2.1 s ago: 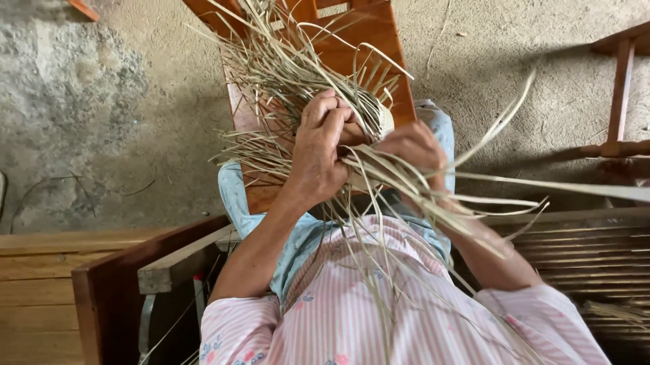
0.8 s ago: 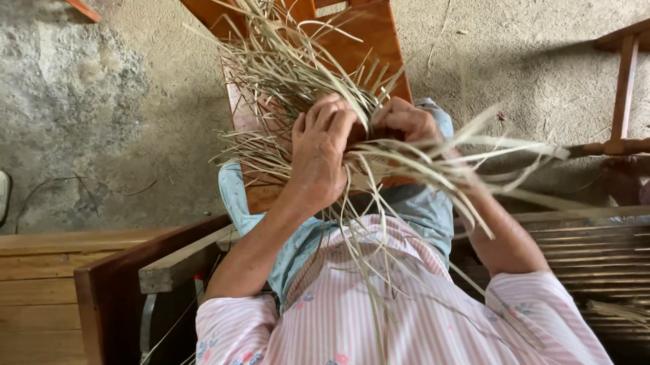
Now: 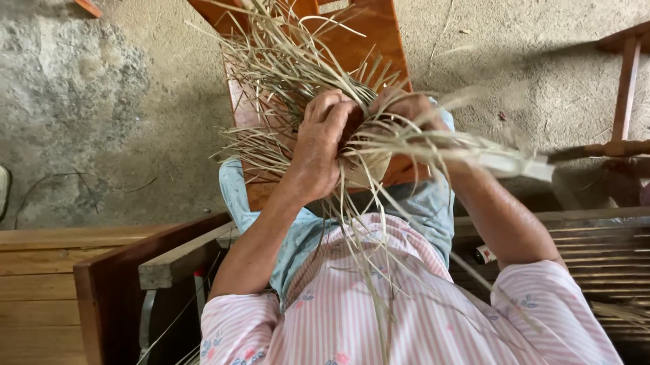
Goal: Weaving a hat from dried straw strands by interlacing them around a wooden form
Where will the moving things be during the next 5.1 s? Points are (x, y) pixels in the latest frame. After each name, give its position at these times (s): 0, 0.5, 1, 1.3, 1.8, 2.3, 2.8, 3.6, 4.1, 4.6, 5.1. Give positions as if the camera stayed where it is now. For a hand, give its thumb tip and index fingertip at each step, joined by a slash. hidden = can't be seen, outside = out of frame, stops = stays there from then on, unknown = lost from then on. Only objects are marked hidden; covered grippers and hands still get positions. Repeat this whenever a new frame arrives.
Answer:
left hand: (377, 154)/(359, 115) (364, 157)/(355, 119) (362, 164)/(356, 118) (357, 154)/(357, 120) (358, 151)/(358, 122) (361, 155)/(355, 124) (358, 142)/(360, 123) (349, 117)/(348, 120) (314, 75)/(315, 65) (295, 45)/(274, 55) (380, 196)/(361, 157)
right hand: (375, 147)/(371, 134) (375, 158)/(373, 142) (382, 138)/(376, 126) (379, 136)/(378, 133) (371, 142)/(370, 138) (373, 141)/(368, 133) (382, 151)/(378, 136) (369, 160)/(369, 138) (326, 201)/(322, 182) (424, 192)/(437, 173) (359, 144)/(363, 138)

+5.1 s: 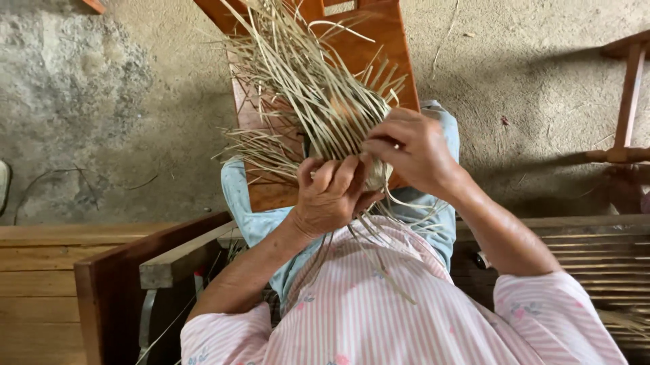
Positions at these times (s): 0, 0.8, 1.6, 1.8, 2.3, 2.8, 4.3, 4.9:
left hand: (386, 197)/(367, 156) (378, 184)/(369, 156) (383, 181)/(377, 153) (385, 178)/(378, 150) (388, 180)/(378, 149) (388, 181)/(380, 152) (399, 200)/(397, 197) (378, 142)/(364, 146)
right hand: (366, 143)/(370, 138) (364, 136)/(366, 137) (386, 153)/(379, 135) (377, 134)/(385, 138) (379, 135)/(391, 134) (394, 141)/(385, 125) (355, 214)/(354, 211) (368, 165)/(393, 120)

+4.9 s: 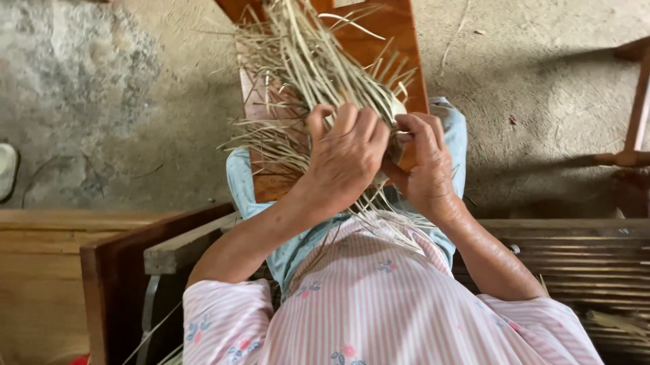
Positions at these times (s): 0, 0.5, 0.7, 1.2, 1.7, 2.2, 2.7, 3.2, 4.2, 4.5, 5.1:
partly woven straw hat with loose strands on a wooden form: (357, 124) (350, 130) (347, 133) (347, 132) (345, 133) (343, 128) (340, 134) (338, 137) (339, 139) stops
left hand: (384, 135)/(370, 138) (333, 162)/(319, 159) (328, 158)/(317, 160) (328, 157)/(322, 162) (330, 158)/(328, 159) (329, 158)/(319, 152) (328, 160)/(325, 142) (328, 158)/(328, 148) (347, 165)/(340, 151) (343, 157)/(334, 142) (347, 154)/(335, 148)
right hand: (374, 158)/(401, 113) (377, 158)/(380, 134) (402, 147)/(405, 127) (367, 163)/(347, 156) (350, 139)/(336, 139) (340, 86)/(365, 86) (328, 157)/(349, 140) (332, 168)/(339, 162) (346, 138)/(347, 148) (348, 153)/(362, 155) (349, 166)/(362, 163)

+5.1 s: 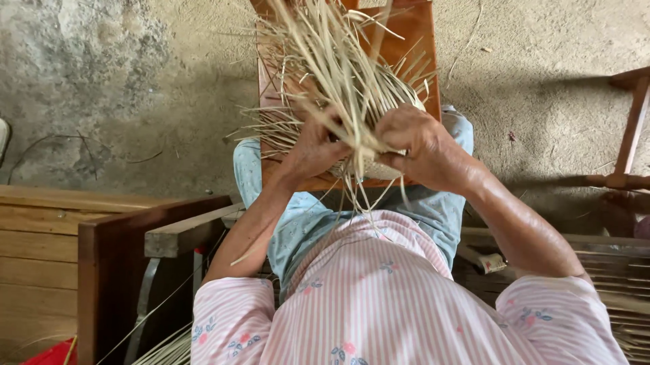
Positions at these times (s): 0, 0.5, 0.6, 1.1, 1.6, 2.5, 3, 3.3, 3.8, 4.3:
left hand: (371, 145)/(359, 139) (374, 140)/(360, 122) (374, 140)/(364, 110) (380, 147)/(364, 105) (369, 144)/(352, 89) (384, 140)/(359, 92) (384, 136)/(356, 83) (385, 107)/(366, 74) (387, 142)/(370, 75) (382, 146)/(369, 68)
right hand: (371, 157)/(385, 155) (374, 121)/(386, 122) (375, 108)/(386, 106) (381, 132)/(386, 107) (366, 143)/(369, 128) (376, 138)/(395, 140) (379, 151)/(399, 147) (387, 133)/(403, 135) (385, 151)/(400, 139) (389, 134)/(398, 128)

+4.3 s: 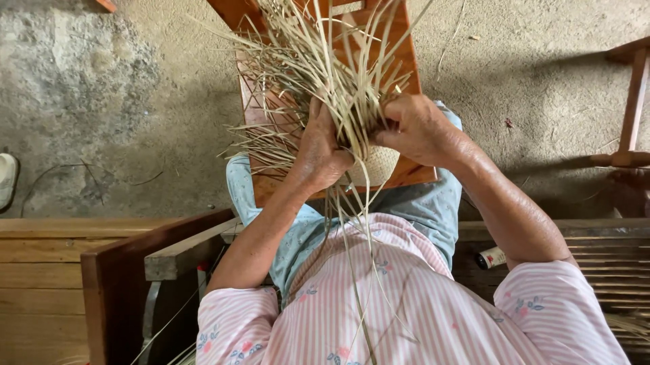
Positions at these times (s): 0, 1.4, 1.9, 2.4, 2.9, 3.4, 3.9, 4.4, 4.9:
left hand: (357, 157)/(341, 78) (349, 163)/(351, 82) (362, 152)/(363, 90) (369, 155)/(363, 101) (374, 153)/(342, 88) (369, 143)/(348, 80) (341, 157)/(337, 88) (364, 143)/(343, 102) (376, 142)/(366, 100)
right hand: (367, 142)/(376, 135) (367, 139)/(372, 138) (365, 142)/(375, 141) (383, 136)/(386, 135) (365, 139)/(367, 133) (372, 156)/(376, 147) (370, 129)/(379, 113) (385, 131)/(387, 114) (369, 139)/(379, 133)

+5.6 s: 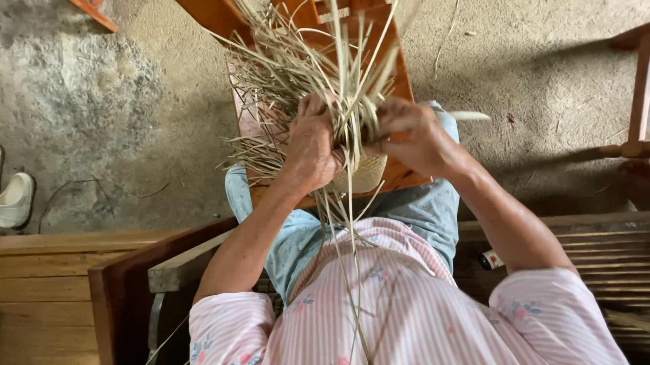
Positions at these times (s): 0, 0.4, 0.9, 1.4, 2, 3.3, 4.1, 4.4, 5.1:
left hand: (346, 149)/(344, 126) (351, 142)/(350, 124) (354, 133)/(351, 109) (358, 137)/(360, 109) (333, 103)/(332, 93) (279, 24)/(256, 22) (323, 171)/(315, 161) (321, 171)/(302, 170) (297, 125)/(300, 132)
right hand: (375, 146)/(378, 146) (365, 134)/(380, 138) (392, 136)/(397, 144) (375, 141)/(386, 147) (352, 170)/(344, 158) (424, 194)/(427, 184) (376, 147)/(378, 137) (374, 135)/(381, 135) (381, 133)/(381, 132)

